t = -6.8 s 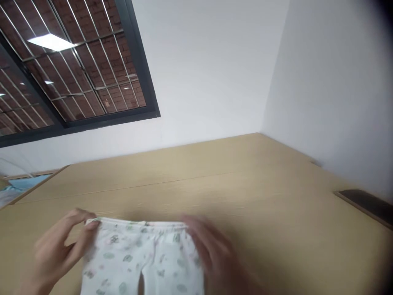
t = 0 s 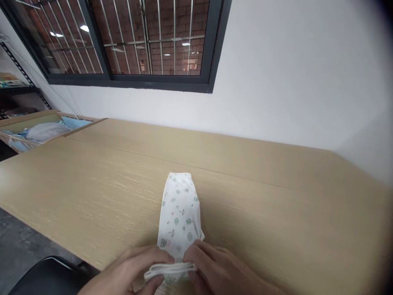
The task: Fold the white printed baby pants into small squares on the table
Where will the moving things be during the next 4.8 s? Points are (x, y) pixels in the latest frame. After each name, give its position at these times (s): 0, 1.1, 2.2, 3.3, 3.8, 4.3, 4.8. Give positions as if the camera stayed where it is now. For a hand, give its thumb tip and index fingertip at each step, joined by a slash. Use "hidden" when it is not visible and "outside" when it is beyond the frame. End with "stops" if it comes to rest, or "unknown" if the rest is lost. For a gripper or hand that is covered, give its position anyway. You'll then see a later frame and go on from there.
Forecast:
white printed baby pants: (179, 228) (181, 198) (181, 198) (182, 181) stops
left hand: (155, 272)/(170, 258) (181, 240)/(184, 226) (166, 222)/(172, 213) (169, 173)/(171, 174) (183, 191)/(186, 175) (176, 189)/(175, 174) (173, 189)/(178, 177)
right hand: (192, 269)/(189, 274) (164, 230)/(151, 217) (185, 188)/(179, 187) (192, 174)/(192, 170) (178, 184)/(176, 171) (183, 184)/(184, 171) (188, 193)/(185, 173)

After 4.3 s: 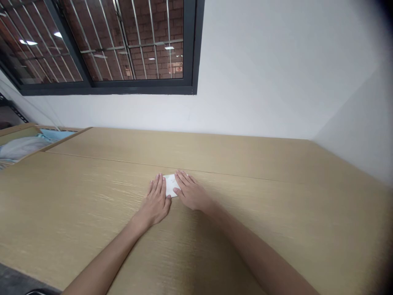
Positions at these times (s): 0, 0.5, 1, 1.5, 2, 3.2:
left hand: (168, 195)/(165, 179) (165, 195)/(169, 181) (162, 183)/(165, 176) (171, 191)/(167, 181) (186, 214)/(189, 203) (179, 195)/(180, 196)
right hand: (174, 189)/(174, 175) (181, 197)/(176, 177) (185, 176)/(182, 169) (185, 169)/(186, 161) (167, 204)/(156, 202) (192, 172)/(189, 166)

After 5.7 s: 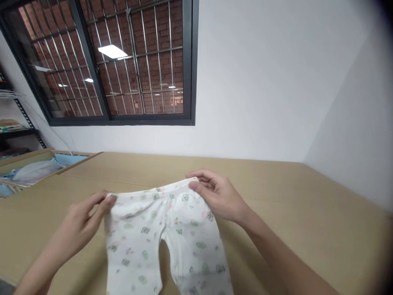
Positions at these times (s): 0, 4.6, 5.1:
white printed baby pants: (165, 234) (172, 230) (174, 232)
left hand: (112, 200)/(106, 209) (159, 278)/(168, 269) (169, 290)/(172, 282)
right hand: (190, 182)/(186, 178) (179, 290)/(174, 268) (189, 280)/(182, 284)

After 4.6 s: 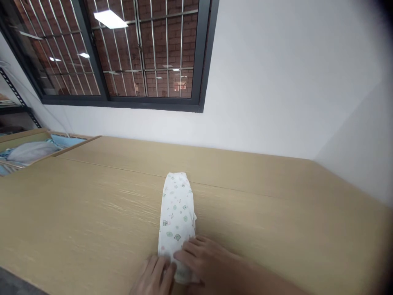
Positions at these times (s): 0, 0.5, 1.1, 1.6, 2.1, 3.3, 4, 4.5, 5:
white printed baby pants: (177, 224) (180, 227) (187, 225) (183, 215) (183, 209) (183, 204) (183, 194) stops
left hand: (163, 272)/(173, 263) (175, 288)/(178, 280) (174, 238)/(185, 233) (176, 195)/(179, 191) (183, 261)/(185, 254) (173, 213)/(174, 215) (169, 188)/(170, 185) (183, 208)/(181, 191) (185, 208)/(174, 189)
right hand: (185, 289)/(180, 265) (196, 279)/(188, 282) (210, 227)/(198, 225) (186, 186)/(182, 183) (168, 250)/(155, 235) (195, 231)/(189, 215) (190, 188)/(191, 182) (183, 199)/(176, 187) (185, 207)/(183, 186)

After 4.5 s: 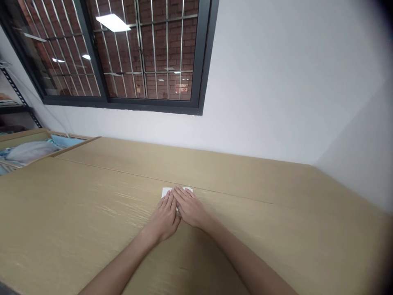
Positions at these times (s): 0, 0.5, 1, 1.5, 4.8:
white printed baby pants: (177, 197) (177, 198) (180, 192) (186, 205) hidden
left hand: (179, 212)/(177, 195) (180, 212)/(170, 192) (168, 198)/(172, 192) (182, 214)/(182, 206) unknown
right hand: (178, 203)/(172, 191) (180, 212)/(179, 190) (188, 193)/(185, 188) (192, 183)/(191, 173) unknown

